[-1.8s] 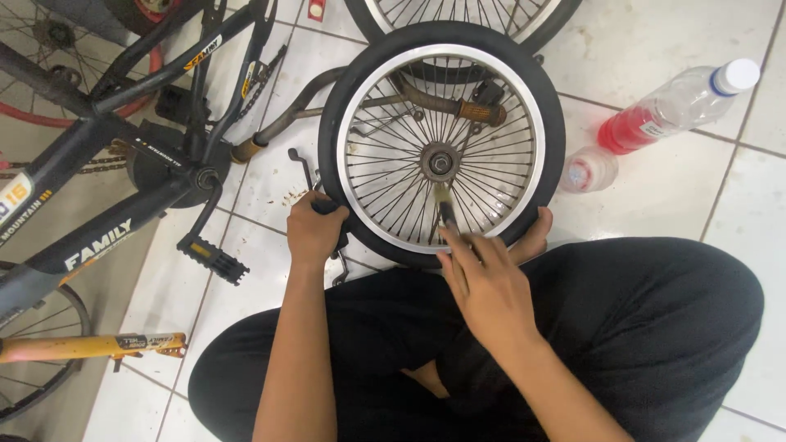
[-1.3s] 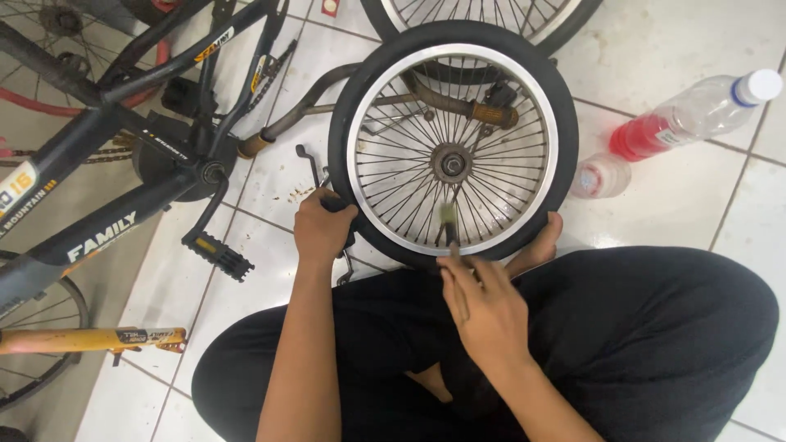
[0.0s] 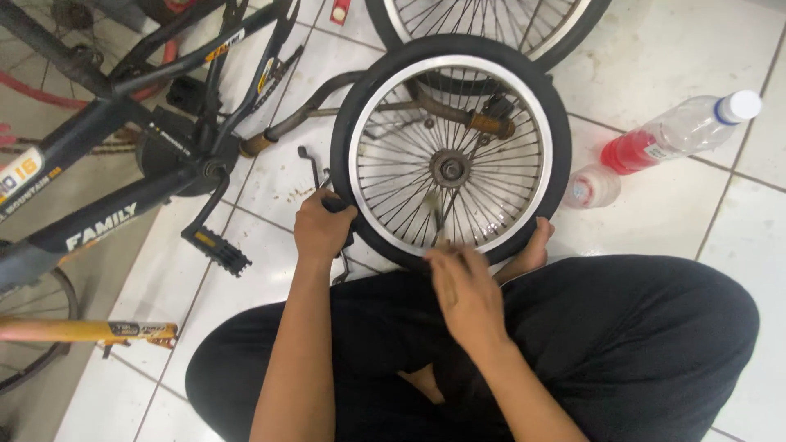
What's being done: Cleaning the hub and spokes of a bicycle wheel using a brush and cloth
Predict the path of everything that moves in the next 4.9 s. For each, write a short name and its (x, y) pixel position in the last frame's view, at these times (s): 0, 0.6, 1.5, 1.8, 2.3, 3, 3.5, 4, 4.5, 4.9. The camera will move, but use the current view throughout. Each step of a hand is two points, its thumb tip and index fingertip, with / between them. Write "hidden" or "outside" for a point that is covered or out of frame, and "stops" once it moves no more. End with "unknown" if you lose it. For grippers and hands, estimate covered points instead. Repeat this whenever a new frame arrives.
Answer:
small wooden-handled paintbrush: (441, 231) (424, 256) (470, 217) (464, 222) (447, 246) (443, 252) (431, 259) (447, 252) (462, 232) (467, 231)
right hand: (433, 263)/(425, 253) (420, 275)/(417, 271) (466, 250)/(458, 245) (455, 253)/(451, 249) (446, 265)/(439, 265) (443, 269)/(436, 268) (429, 277)/(422, 270) (446, 271)/(438, 269) (453, 248)/(455, 244) (464, 261)/(456, 254)

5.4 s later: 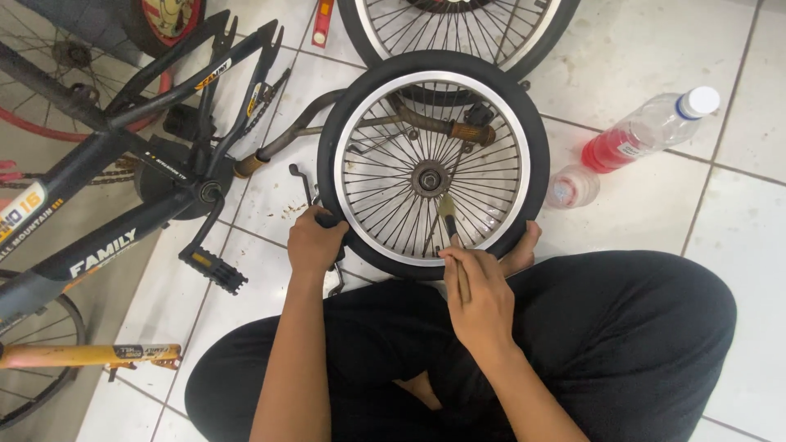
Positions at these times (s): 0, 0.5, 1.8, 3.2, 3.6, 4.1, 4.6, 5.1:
small wooden-handled paintbrush: (454, 237) (462, 230) (510, 226) (528, 195) (525, 193) (519, 182) (534, 184) (525, 175)
right hand: (446, 257)/(443, 253) (453, 249)/(450, 247) (508, 232)/(497, 228) (530, 194)/(518, 199) (522, 191)/(511, 197) (519, 188)/(509, 189) (526, 186)/(518, 188) (517, 186)/(514, 180)

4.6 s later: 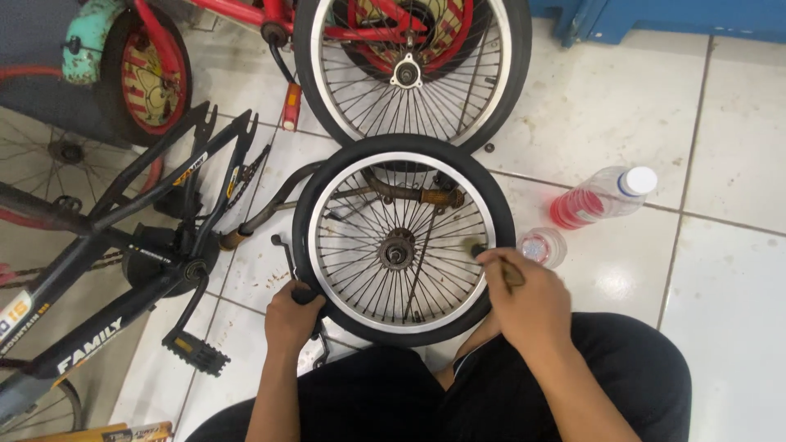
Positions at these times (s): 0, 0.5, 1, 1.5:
small wooden-handled paintbrush: (493, 260) (484, 251) (466, 253) (446, 264)
right hand: (483, 264)/(479, 263) (477, 263)/(475, 255) (467, 267)/(455, 259) (451, 274)/(436, 275)

